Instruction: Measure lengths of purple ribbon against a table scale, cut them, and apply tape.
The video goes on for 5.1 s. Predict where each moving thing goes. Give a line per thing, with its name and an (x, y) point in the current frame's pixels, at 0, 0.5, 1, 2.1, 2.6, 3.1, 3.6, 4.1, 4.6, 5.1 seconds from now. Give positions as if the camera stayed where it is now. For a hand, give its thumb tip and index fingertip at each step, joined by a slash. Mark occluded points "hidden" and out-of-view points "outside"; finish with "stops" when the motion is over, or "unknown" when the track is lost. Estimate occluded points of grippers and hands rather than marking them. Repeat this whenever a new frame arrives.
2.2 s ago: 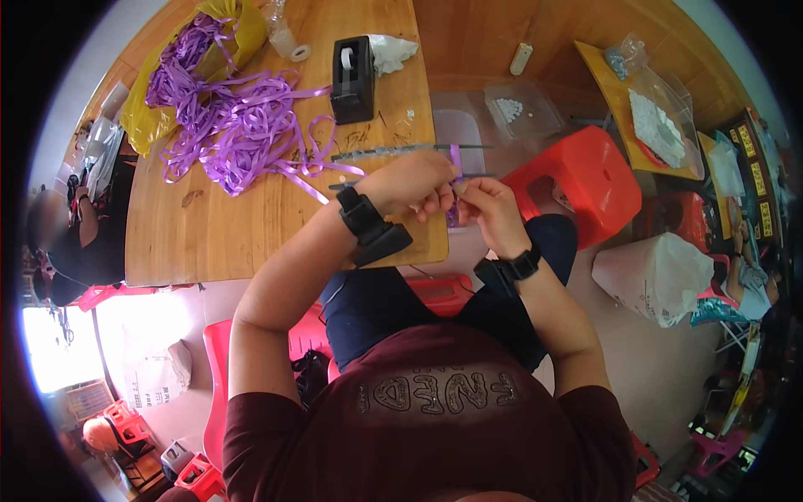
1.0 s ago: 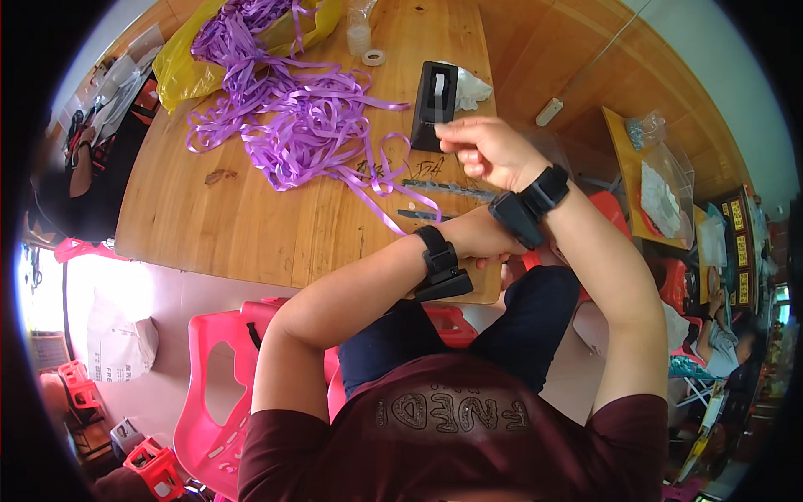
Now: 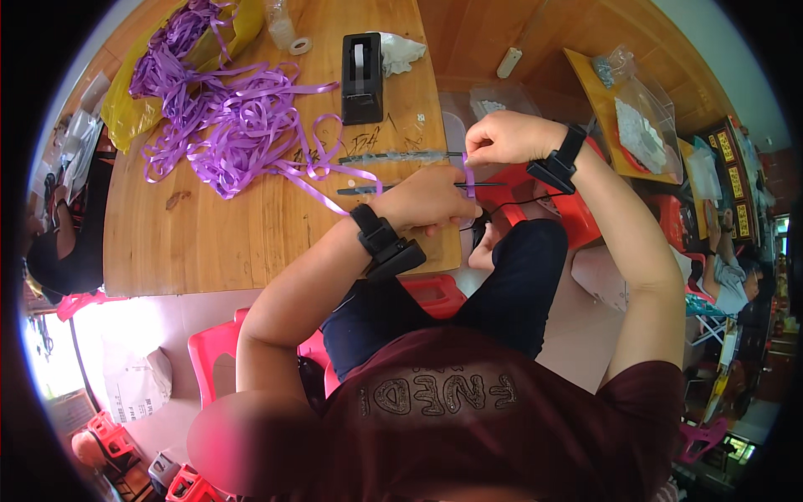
purple ribbon loop: (469, 176) (469, 173) (465, 174) (464, 172) (464, 172) (464, 174) (460, 173) (493, 174) hidden hidden
purple ribbon loop: hidden hidden hidden hidden hidden hidden hidden (319, 164) (327, 168) (329, 198)
left hand: (477, 216)/(463, 189) (478, 216)/(462, 184) (475, 215)/(462, 189) (474, 214)/(469, 200) (476, 214)/(464, 195) (475, 215)/(462, 188) (472, 209)/(462, 194) (318, 142)/(319, 137) (324, 196)/(323, 184) (361, 256)/(362, 245)
right hand: (470, 165)/(479, 160) (486, 155)/(501, 147) (496, 160)/(478, 156) (473, 161)/(448, 164) (474, 165)/(459, 174) (472, 162)/(458, 163) (465, 157)/(442, 162) (505, 152)/(498, 161) (520, 165)/(523, 155) (369, 244)/(355, 216)

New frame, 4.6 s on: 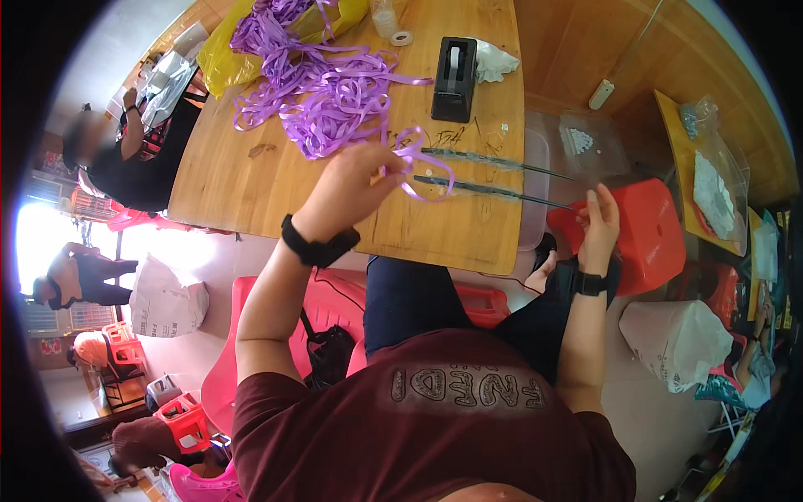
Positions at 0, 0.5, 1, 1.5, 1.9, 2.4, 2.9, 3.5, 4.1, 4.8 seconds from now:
purple ribbon loop: (408, 153) (404, 180) (425, 227) (492, 238) (556, 255) (565, 175) (536, 187) (515, 224) (522, 233) (513, 240)
left hand: (400, 178)/(401, 168) (421, 239)/(425, 230) (412, 238)/(415, 221) (445, 252)/(454, 252) (520, 283)/(527, 277) (534, 323)/(549, 305) (533, 182)/(547, 168) (528, 189)/(539, 173) (502, 315)/(497, 308) (506, 290)/(506, 283)
right hand: (590, 194)/(596, 186) (431, 232)/(424, 202) (495, 231)/(489, 221) (564, 242)/(564, 233) (613, 229)/(614, 217) (574, 173)/(569, 162) (537, 170)/(530, 165) (489, 274)/(488, 279) (498, 291)/(491, 298) (482, 310)/(486, 319)

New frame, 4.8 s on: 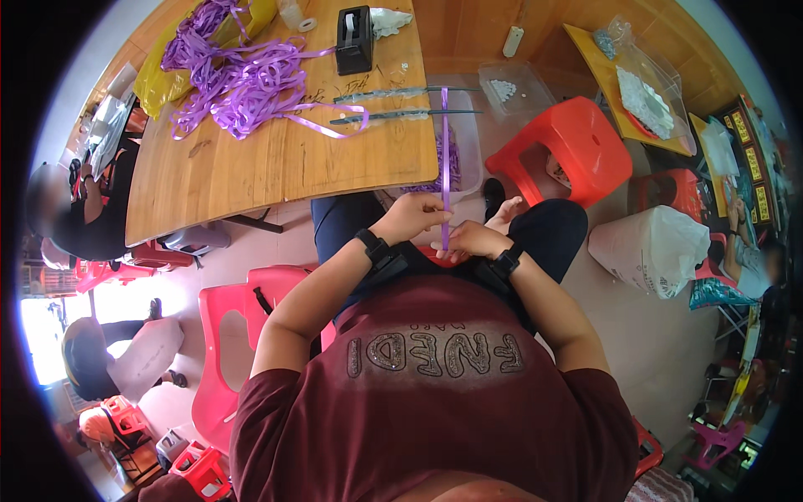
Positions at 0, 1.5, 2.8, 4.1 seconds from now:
purple ribbon loop: (445, 169) (478, 97) (450, 110) (449, 118)
left hand: (450, 215)/(449, 211) (454, 115)/(468, 98) (444, 91)/(441, 93) (438, 168)/(450, 149)
right hand: (435, 246)/(443, 257) (475, 87)/(461, 73) (443, 127)/(439, 124) (448, 174)/(454, 182)

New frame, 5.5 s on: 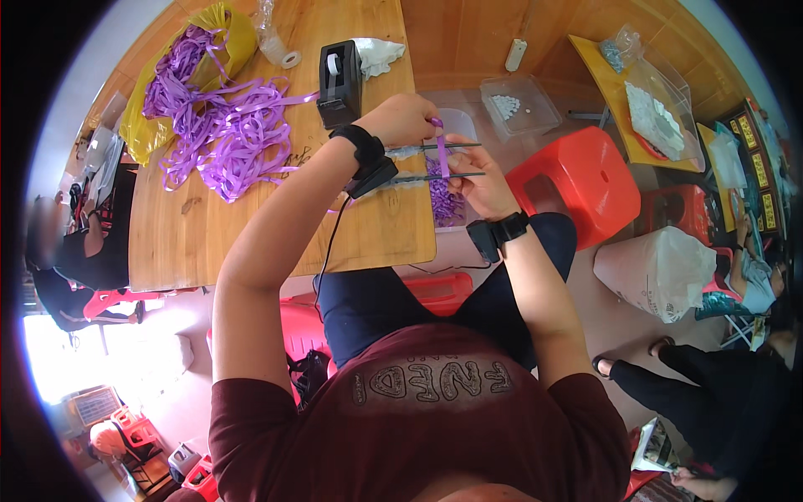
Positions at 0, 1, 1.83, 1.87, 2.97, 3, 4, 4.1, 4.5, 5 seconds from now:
purple ribbon loop: (442, 152) (444, 159) (447, 156) (448, 157) (445, 161) stops
left hand: (441, 133)/(433, 129) (442, 164)/(440, 179) (448, 183)/(448, 203) (449, 183)/(448, 204) (448, 179)/(445, 197) (447, 179)/(445, 197) (444, 181)/(440, 197) stops
right hand: (455, 161)/(446, 141) (447, 182)/(442, 193) (330, 76)/(342, 82) (330, 74)/(342, 81) (451, 152)/(467, 153) (451, 154)/(466, 152) (460, 160)/(440, 159) (465, 162)/(446, 162) (495, 155)/(492, 156) (448, 163)/(436, 168)

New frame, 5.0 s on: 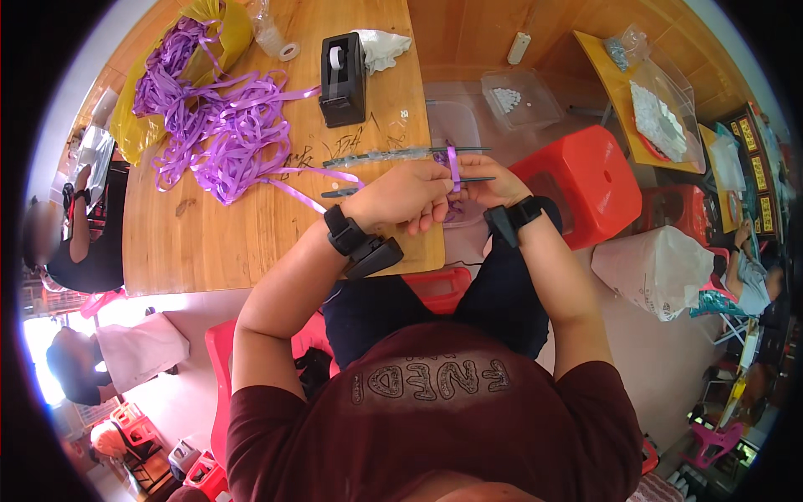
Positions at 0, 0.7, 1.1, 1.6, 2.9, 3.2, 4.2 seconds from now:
purple ribbon loop: (453, 168) (456, 167) (458, 169) (471, 162) (477, 174) hidden hidden
left hand: (450, 185)/(453, 198) (450, 183)/(457, 193) (454, 183)/(453, 200) (465, 183)/(464, 201) (244, 144)/(243, 136) (220, 158)/(214, 156) (319, 125)/(327, 107)
right hand: (457, 164)/(444, 169) (472, 141)/(442, 155) (463, 154)/(464, 167) (476, 159)/(450, 169) (490, 166)/(483, 160) (474, 175)/(474, 164) (374, 108)/(364, 97)

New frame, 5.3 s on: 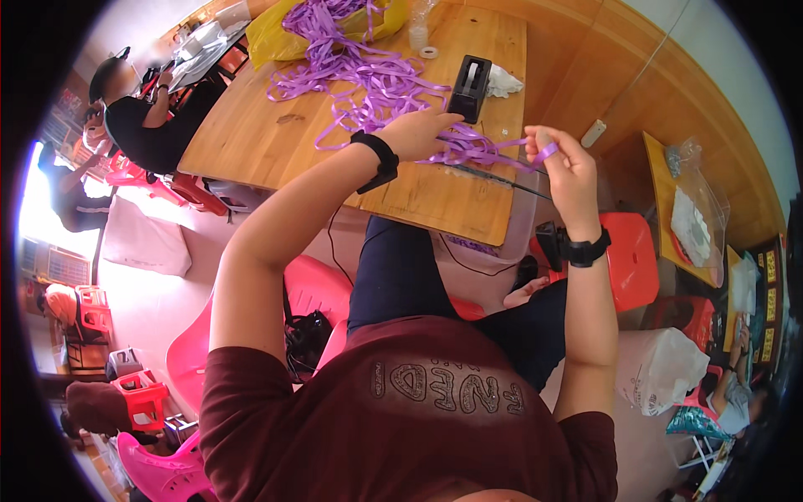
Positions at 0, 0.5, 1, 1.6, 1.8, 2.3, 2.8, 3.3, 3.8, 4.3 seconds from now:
purple ribbon loop: (517, 158) (524, 193) (591, 182) (565, 186) (550, 180) (529, 186) (503, 223) (502, 230) stops
left hand: (445, 146)/(458, 121) (329, 12)/(337, 15) (434, 120)/(430, 108) (497, 163)/(493, 158) (503, 161)/(501, 156) (522, 183)/(537, 172) (518, 177)/(528, 164) (488, 278)/(483, 274) (482, 302)/(482, 294) (484, 258)/(489, 251)
right hand: (541, 138)/(529, 133) (587, 178)/(570, 168) (652, 179)/(637, 159) (572, 178)/(568, 167) (554, 162)/(548, 152) (518, 187)/(512, 185) (473, 268)/(463, 274) (469, 289)/(461, 298) (488, 268)/(481, 277) (463, 298)/(465, 308)

